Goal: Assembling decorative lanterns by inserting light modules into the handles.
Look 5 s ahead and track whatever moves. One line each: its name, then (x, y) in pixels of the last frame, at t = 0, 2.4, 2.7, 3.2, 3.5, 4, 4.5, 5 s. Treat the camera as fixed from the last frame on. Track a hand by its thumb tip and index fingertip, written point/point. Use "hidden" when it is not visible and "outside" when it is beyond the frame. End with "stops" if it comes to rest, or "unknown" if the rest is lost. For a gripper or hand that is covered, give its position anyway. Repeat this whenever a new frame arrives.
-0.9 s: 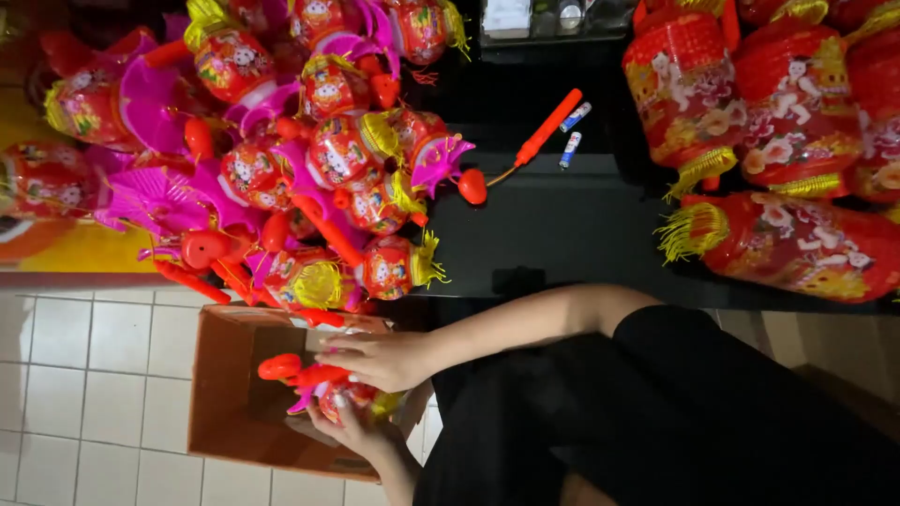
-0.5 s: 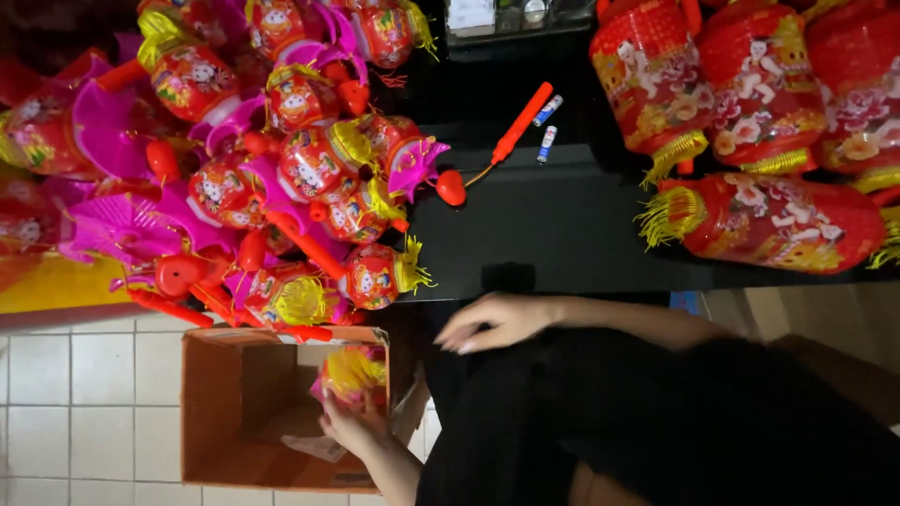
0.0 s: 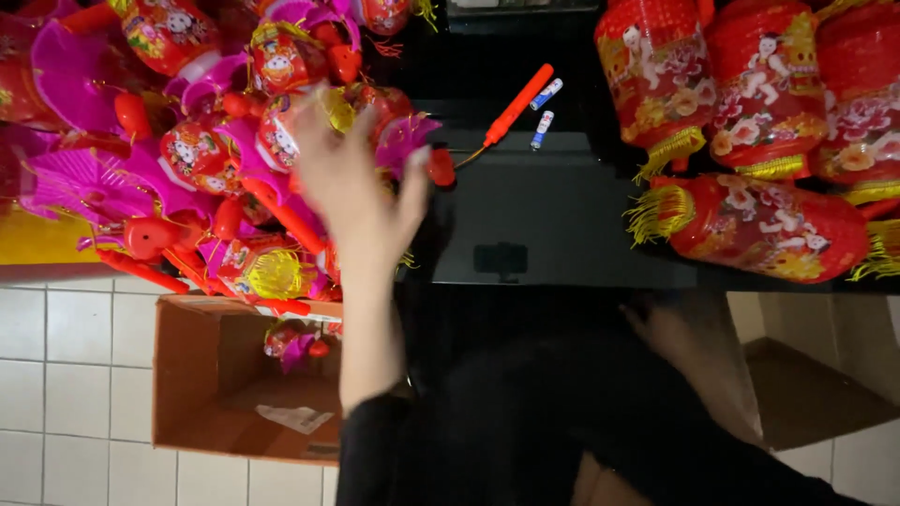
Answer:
small red lantern with magenta roof: (285, 59) hidden outside (527, 143) (519, 165) (532, 182) (547, 187) (546, 181)
red plastic lantern handle: hidden hidden hidden (611, 265) (617, 232) (618, 228) hidden hidden
right hand: (618, 307)/(629, 303) (625, 304)/(639, 288) (617, 296)/(609, 261) (588, 202)/(635, 95) (579, 193)/(591, 143) (589, 173)/(596, 138) (565, 186)/(583, 154) (571, 172)/(590, 143)

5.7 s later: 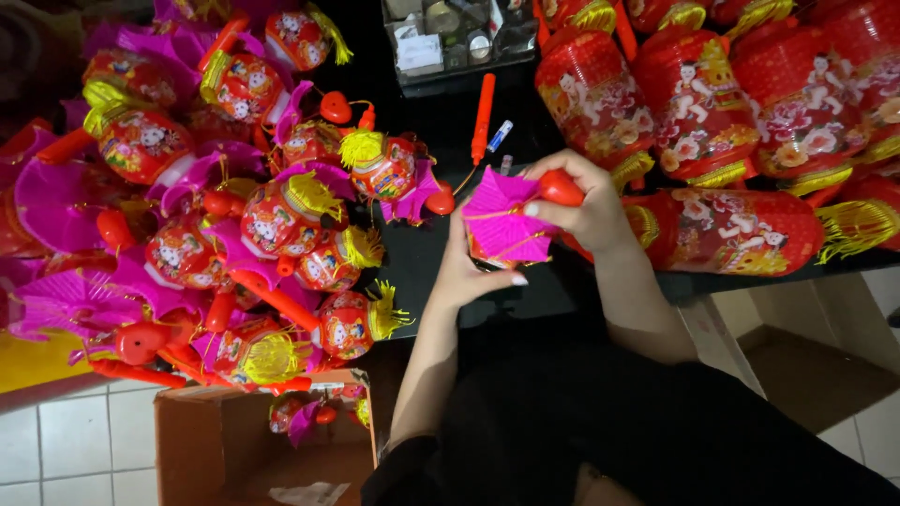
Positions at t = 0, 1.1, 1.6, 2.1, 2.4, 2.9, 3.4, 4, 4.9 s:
small red lantern with magenta roof: (506, 225) (512, 221) (506, 226) (506, 206) (511, 197) (506, 232) (492, 216) (468, 197) (477, 208)
red plastic lantern handle: hidden (574, 247) (568, 249) (556, 258) (554, 257) (566, 264) (561, 259) (549, 220) (560, 199)
left hand: (526, 280)/(478, 191) (463, 211)/(470, 211) (433, 208)/(443, 209) (524, 254)/(499, 188) (511, 232)/(493, 188) (496, 272)/(485, 182) (514, 247)/(460, 176) (503, 224)/(435, 177) (486, 221)/(467, 184)
right hand: (519, 213)/(528, 177) (513, 193)/(516, 157) (510, 206)/(513, 170) (520, 182)/(534, 150) (534, 168)/(548, 141) (519, 225)/(520, 185) (509, 221)/(517, 165) (530, 197)/(526, 175) (578, 170)/(536, 160)

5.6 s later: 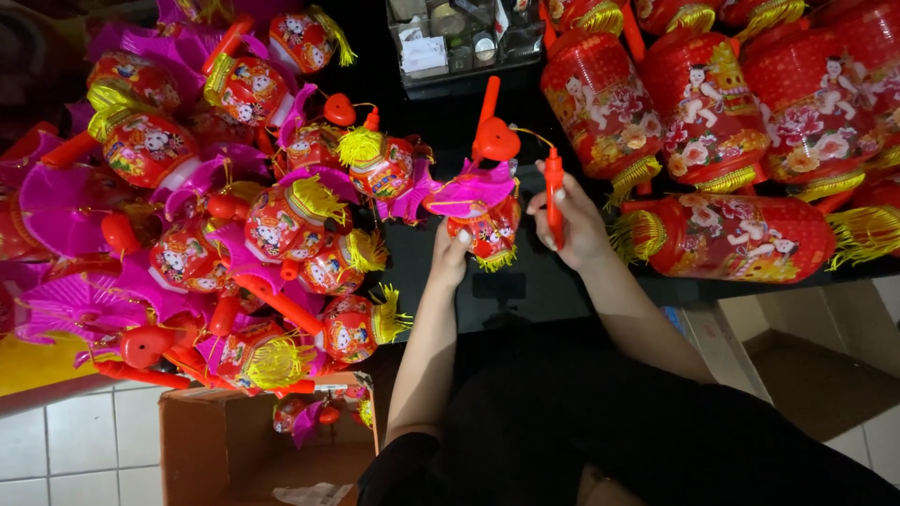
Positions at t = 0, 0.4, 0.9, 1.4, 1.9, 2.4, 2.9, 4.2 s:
small red lantern with magenta roof: (485, 218) (502, 229) (511, 233) (512, 231) (511, 213) (514, 216) (510, 216) (529, 189)
red plastic lantern handle: (554, 200) (548, 205) (548, 211) (547, 211) (558, 201) (565, 197) (553, 211) (577, 197)
left hand: (469, 232)/(482, 209) (492, 247)/(497, 223) (490, 228)/(492, 199) (490, 237)/(490, 195) (529, 256)/(501, 195) (510, 258)/(514, 212) (508, 257)/(513, 209) (515, 236)/(520, 239)
right hand: (555, 194)/(539, 167) (536, 223)/(530, 202) (534, 225)/(512, 191) (533, 240)/(517, 193) (531, 225)/(533, 181) (541, 230)/(541, 188) (533, 240)/(521, 204) (547, 221)/(567, 160)

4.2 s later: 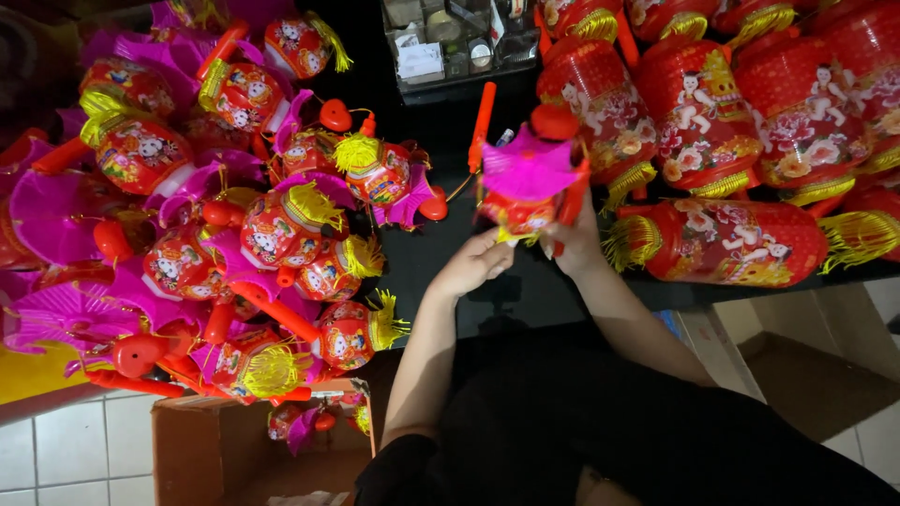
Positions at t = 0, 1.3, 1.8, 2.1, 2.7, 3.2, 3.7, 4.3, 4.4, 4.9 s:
small red lantern with magenta roof: (525, 194) (533, 188) (501, 203) (485, 203) (479, 216) (450, 209) stops
red plastic lantern handle: (572, 201) (566, 212) (545, 210) (540, 213) (539, 208) (545, 205) (532, 216) (518, 200) stops
left hand: (511, 241)/(516, 244) (513, 244)/(517, 254) (511, 255)/(487, 202) (496, 236)/(461, 196) (480, 236)/(418, 226) (542, 218)/(514, 197) (524, 198)/(534, 183) (511, 199)/(513, 176) (511, 198)/(512, 176) (503, 201)/(502, 179)
right hand: (543, 225)/(562, 165) (559, 214)/(555, 172) (516, 243)/(531, 192) (535, 214)/(523, 193) (540, 201)/(526, 194) (544, 198)/(536, 192) (533, 210)/(527, 210) (534, 208)/(535, 226) (530, 214)/(530, 210) (547, 205)/(543, 233)

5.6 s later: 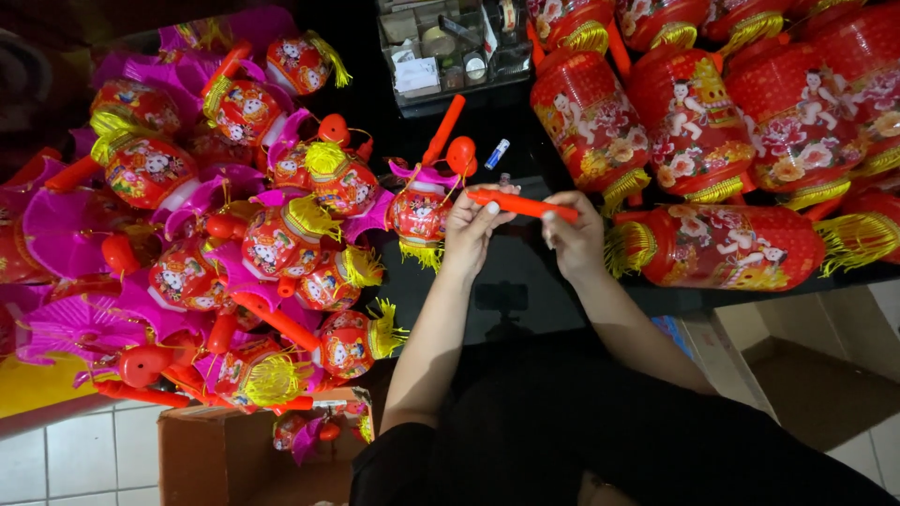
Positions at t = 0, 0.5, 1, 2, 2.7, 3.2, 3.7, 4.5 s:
red plastic lantern handle: (523, 205) (521, 207) (514, 206) (515, 205) (516, 203) (524, 203) (524, 205) (476, 204)
left hand: (497, 204)/(497, 185) (499, 204)/(499, 185) (497, 203)/(497, 184) (501, 201)/(499, 185) (498, 201)/(497, 186) (495, 203)/(494, 186) (495, 203)/(494, 188) (467, 201)/(473, 195)
right hand: (550, 210)/(548, 203) (545, 209)/(540, 199) (550, 206)/(537, 202) (550, 204)/(540, 201) (553, 201)/(548, 197) (548, 211)/(555, 196) (547, 209)/(549, 201) (510, 217)/(509, 192)

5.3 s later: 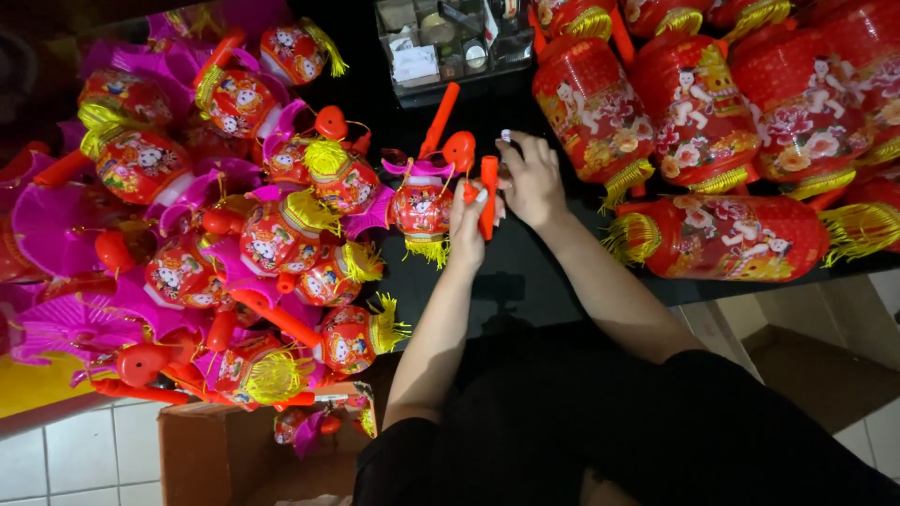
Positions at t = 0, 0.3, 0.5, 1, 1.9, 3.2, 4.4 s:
blue and white battery: (505, 138) (497, 144) (504, 141) (526, 141) (513, 151) hidden hidden
blue and white battery: hidden hidden hidden (525, 180) (525, 188) (518, 153) (494, 158)
left hand: (484, 194)/(487, 196) (489, 193)/(493, 197) (489, 192)/(493, 196) (493, 188)/(500, 190) (496, 191)/(505, 193) (493, 189)/(499, 194) (478, 194)/(496, 201)
right hand: (503, 179)/(497, 145) (504, 180)/(498, 150) (509, 153)/(505, 126) (522, 152)/(537, 113) (513, 162)/(518, 129) (526, 155)/(534, 135) (498, 180)/(488, 164)

